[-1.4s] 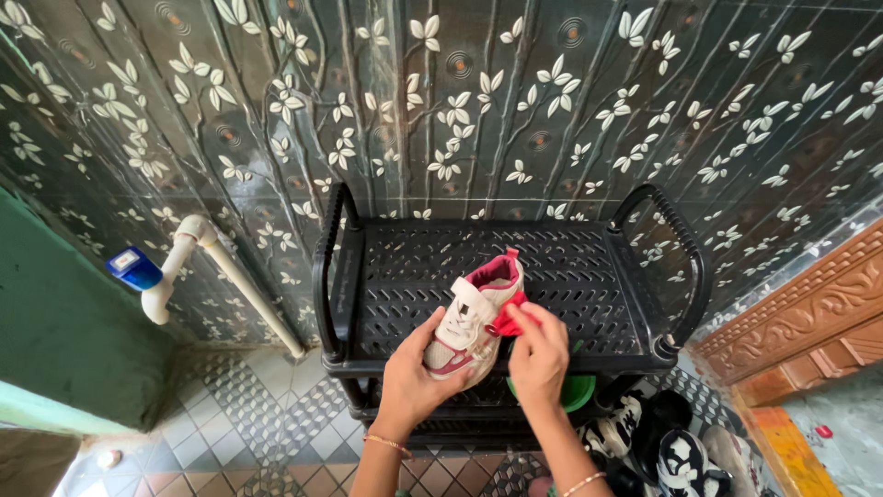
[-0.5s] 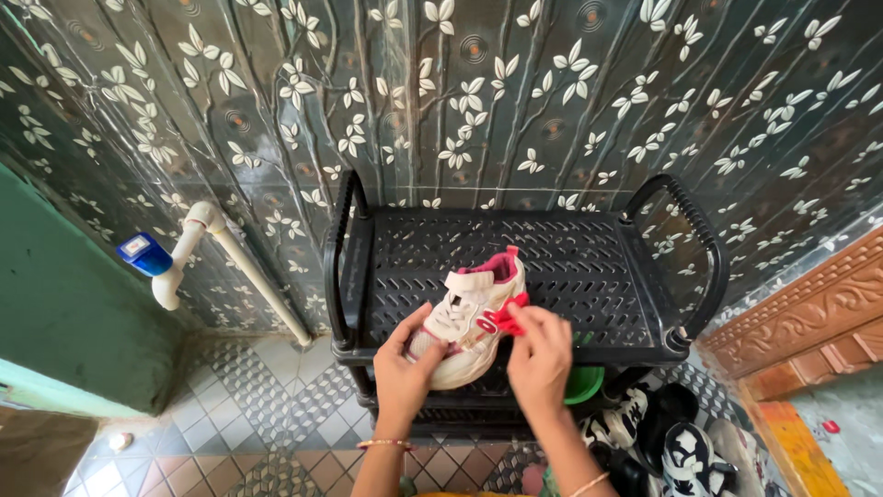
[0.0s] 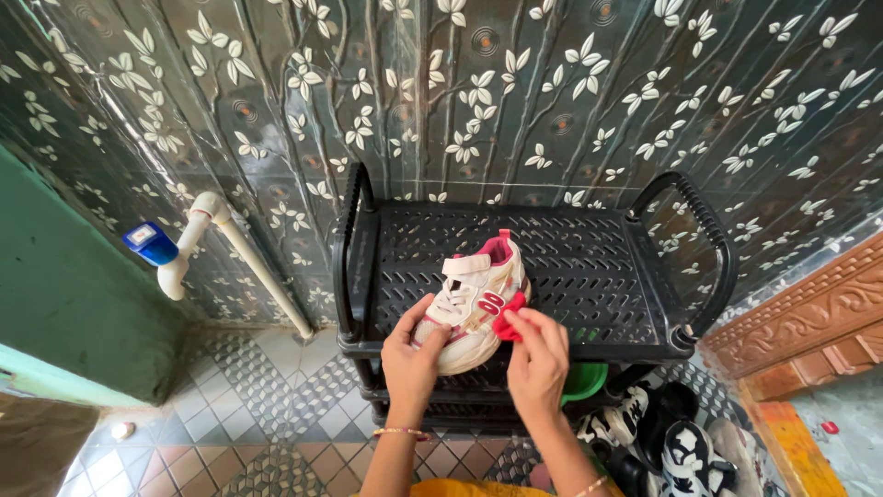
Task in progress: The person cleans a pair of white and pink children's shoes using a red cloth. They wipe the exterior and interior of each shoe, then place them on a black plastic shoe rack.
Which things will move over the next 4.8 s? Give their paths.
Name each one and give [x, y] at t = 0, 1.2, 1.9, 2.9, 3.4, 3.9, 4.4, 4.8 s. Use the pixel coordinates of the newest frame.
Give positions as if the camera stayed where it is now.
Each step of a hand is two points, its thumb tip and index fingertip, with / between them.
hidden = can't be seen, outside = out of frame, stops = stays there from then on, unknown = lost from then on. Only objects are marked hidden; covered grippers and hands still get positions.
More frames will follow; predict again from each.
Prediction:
white and pink children's shoe: [472, 305] [479, 309] [488, 316] [460, 328] [477, 345] [482, 341] [478, 313] [507, 359]
red cloth: [508, 319] [497, 330] [564, 322] [540, 338] [527, 328] [528, 317] [530, 311] [542, 321]
left hand: [443, 328]/[431, 300] [433, 333]/[426, 303] [440, 314]/[453, 279] [498, 346]/[459, 329] [510, 384]/[487, 325] [497, 346]/[453, 285] [491, 350]/[472, 310] [502, 398]/[481, 311]
right hand: [516, 337]/[504, 313] [517, 336]/[505, 321] [568, 328]/[570, 306] [554, 347]/[548, 320] [537, 337]/[517, 321] [516, 331]/[511, 313] [526, 317]/[523, 295] [549, 318]/[538, 303]

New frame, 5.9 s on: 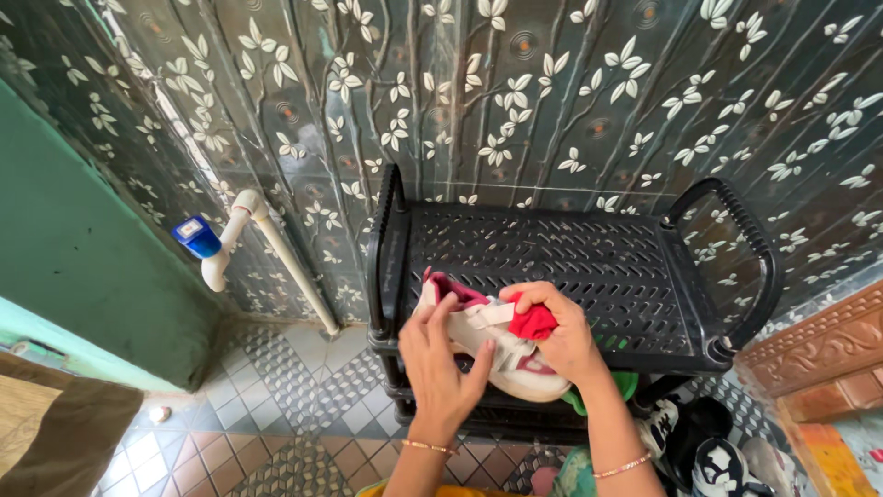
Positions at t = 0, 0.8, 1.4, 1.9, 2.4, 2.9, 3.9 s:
white and pink children's shoe: [494, 338] [497, 343] [488, 349] [485, 373] [491, 352] [510, 309] [503, 317]
red cloth: [531, 320] [530, 313] [490, 322] [518, 338] [530, 343] [539, 321] [588, 304]
left hand: [488, 342]/[449, 303] [480, 340]/[475, 317] [469, 341]/[471, 322] [477, 365]/[484, 347] [470, 336]/[476, 317] [505, 359]/[471, 306] [486, 359]/[470, 310]
right hand: [518, 330]/[521, 316] [537, 327]/[522, 298] [524, 333]/[494, 309] [525, 342]/[496, 327] [537, 341]/[526, 327] [547, 328]/[546, 311] [585, 311]/[592, 297]

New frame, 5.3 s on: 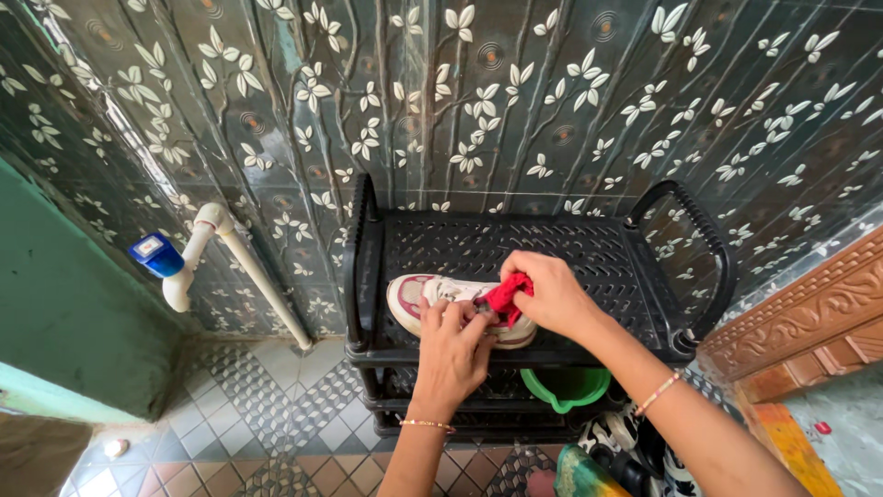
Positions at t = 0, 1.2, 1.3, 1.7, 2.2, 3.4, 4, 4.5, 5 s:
red cloth: [506, 297] hidden hidden hidden hidden [486, 286] [494, 290] [548, 297] [555, 312]
left hand: [491, 339]/[492, 319] [488, 338]/[480, 301] [484, 331]/[475, 303] [483, 332]/[472, 300] [483, 331]/[472, 302] [478, 329]/[467, 300] [479, 327]/[467, 296] [485, 326]/[472, 295] [481, 324]/[465, 282]
right hand: [516, 292]/[507, 277] [481, 295]/[475, 296] [493, 312]/[487, 316] [500, 307]/[490, 309] [497, 312]/[503, 312] [496, 297]/[489, 298] [505, 296]/[491, 298] [559, 292]/[564, 269] [548, 307]/[543, 295]

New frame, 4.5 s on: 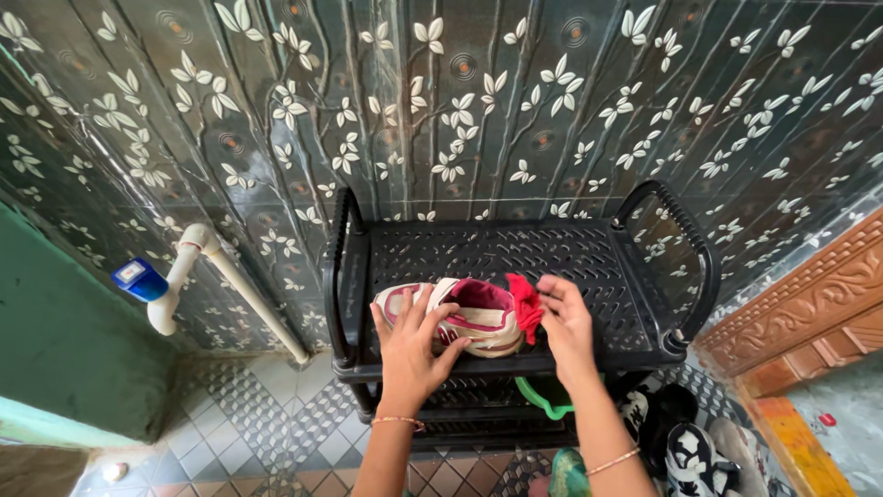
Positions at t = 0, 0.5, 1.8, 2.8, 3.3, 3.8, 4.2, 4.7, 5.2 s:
white and pink children's shoe: [453, 315] [452, 313] [491, 309] [466, 305] [465, 300] [469, 316] [468, 318] [469, 317] [467, 310]
red cloth: [526, 306] [534, 322] [442, 342] [559, 316] stops
left hand: [467, 338]/[452, 307] [463, 336]/[445, 295] [481, 365]/[425, 306] [469, 354]/[431, 306] [467, 346]/[436, 297] [466, 351]/[438, 302] [466, 352]/[440, 304] [464, 351]/[438, 305] [462, 345]/[441, 307]
right hand: [542, 299]/[547, 276] [531, 315]/[527, 303] [476, 350]/[465, 341] [464, 328]/[483, 306] [463, 320]/[470, 314] [497, 300]/[493, 288] [481, 302]/[470, 277] [476, 301]/[477, 290] [482, 335]/[495, 302]

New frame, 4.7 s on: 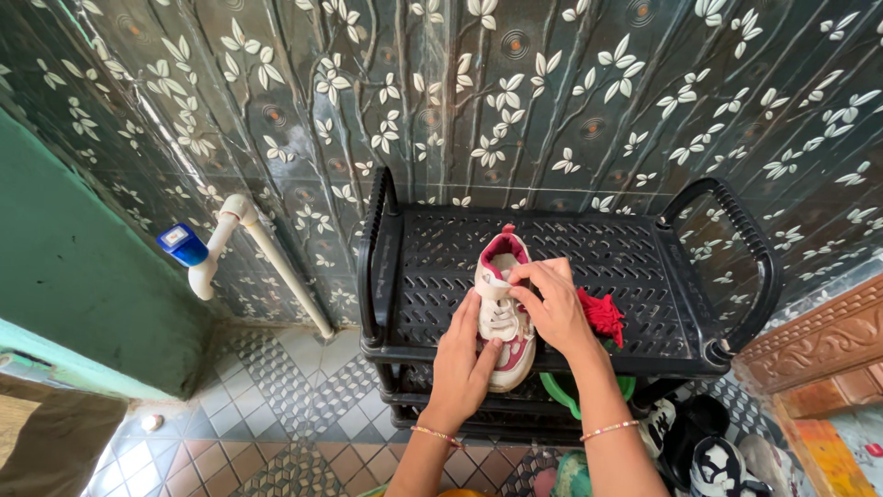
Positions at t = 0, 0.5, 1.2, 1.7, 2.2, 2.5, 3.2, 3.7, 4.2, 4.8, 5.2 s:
white and pink children's shoe: [504, 306] [512, 300] [753, 278] [839, 297] [603, 325] stops
red cloth: [602, 316] [602, 316] [602, 316] [661, 319] [808, 388] [786, 453] [805, 474] outside outside outside outside
white and pink children's shoe: [767, 463] [767, 463] [767, 463] [767, 463] [767, 463] [767, 463] [767, 463] [823, 472] outside [864, 485] [725, 388]
left hand: [497, 340]/[474, 292] [495, 334]/[475, 294] [672, 311]/[639, 269] [641, 327]/[644, 300] [788, 383]/[774, 373] [758, 409]/[741, 399] [810, 496]/[802, 475] outside outside outside/[766, 495] [659, 432]/[633, 380]
right hand: [513, 290]/[515, 279] [516, 325]/[531, 293] [679, 354]/[681, 295] [732, 341]/[724, 306] [774, 382]/[767, 367] [781, 439]/[783, 430] [793, 480]/[797, 475] outside outside outside outside/[708, 489]

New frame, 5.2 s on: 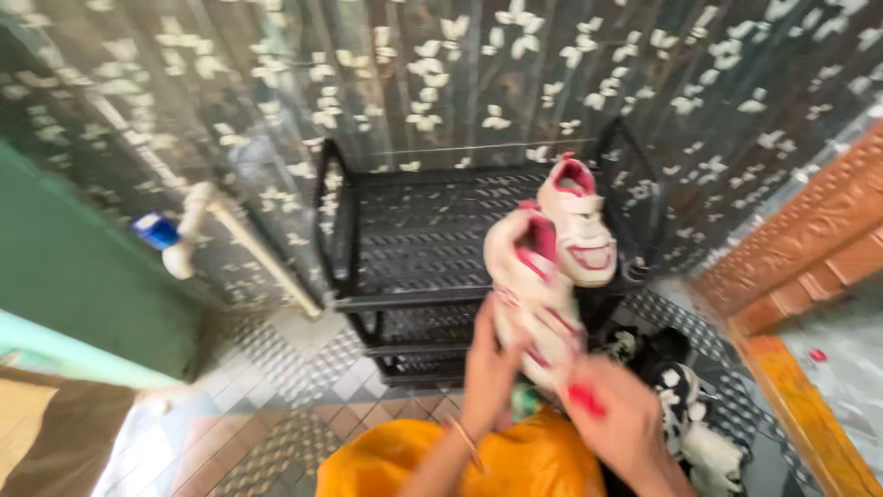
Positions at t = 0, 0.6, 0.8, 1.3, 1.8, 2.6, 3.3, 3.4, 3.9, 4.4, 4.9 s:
red cloth: [586, 402] [502, 346] [463, 331] hidden hidden hidden [367, 372] [366, 370] [342, 395] [346, 388] [344, 338]
white and pink children's shoe: [534, 294] [252, 328] [252, 328] [252, 328] [252, 328] [252, 328] [252, 328] [252, 328] [252, 328] [252, 328] [260, 316]
left hand: [527, 337]/[496, 295] [385, 353]/[376, 345] [427, 414]/[432, 398] [402, 381]/[401, 365] [399, 364]/[394, 345] [398, 361]/[392, 347] [362, 393]/[356, 365] [348, 387]/[353, 365] [332, 414]/[307, 357] [321, 398]/[298, 353] [366, 366]/[256, 317]
right hand: [570, 387]/[573, 375] [502, 344]/[500, 325] [464, 331]/[468, 319] [434, 328]/[446, 308] [419, 296]/[413, 275] [426, 310]/[418, 280] [381, 365]/[365, 337] [381, 360]/[373, 340] [355, 385]/[342, 357] [351, 382]/[343, 358] [356, 348]/[340, 325]

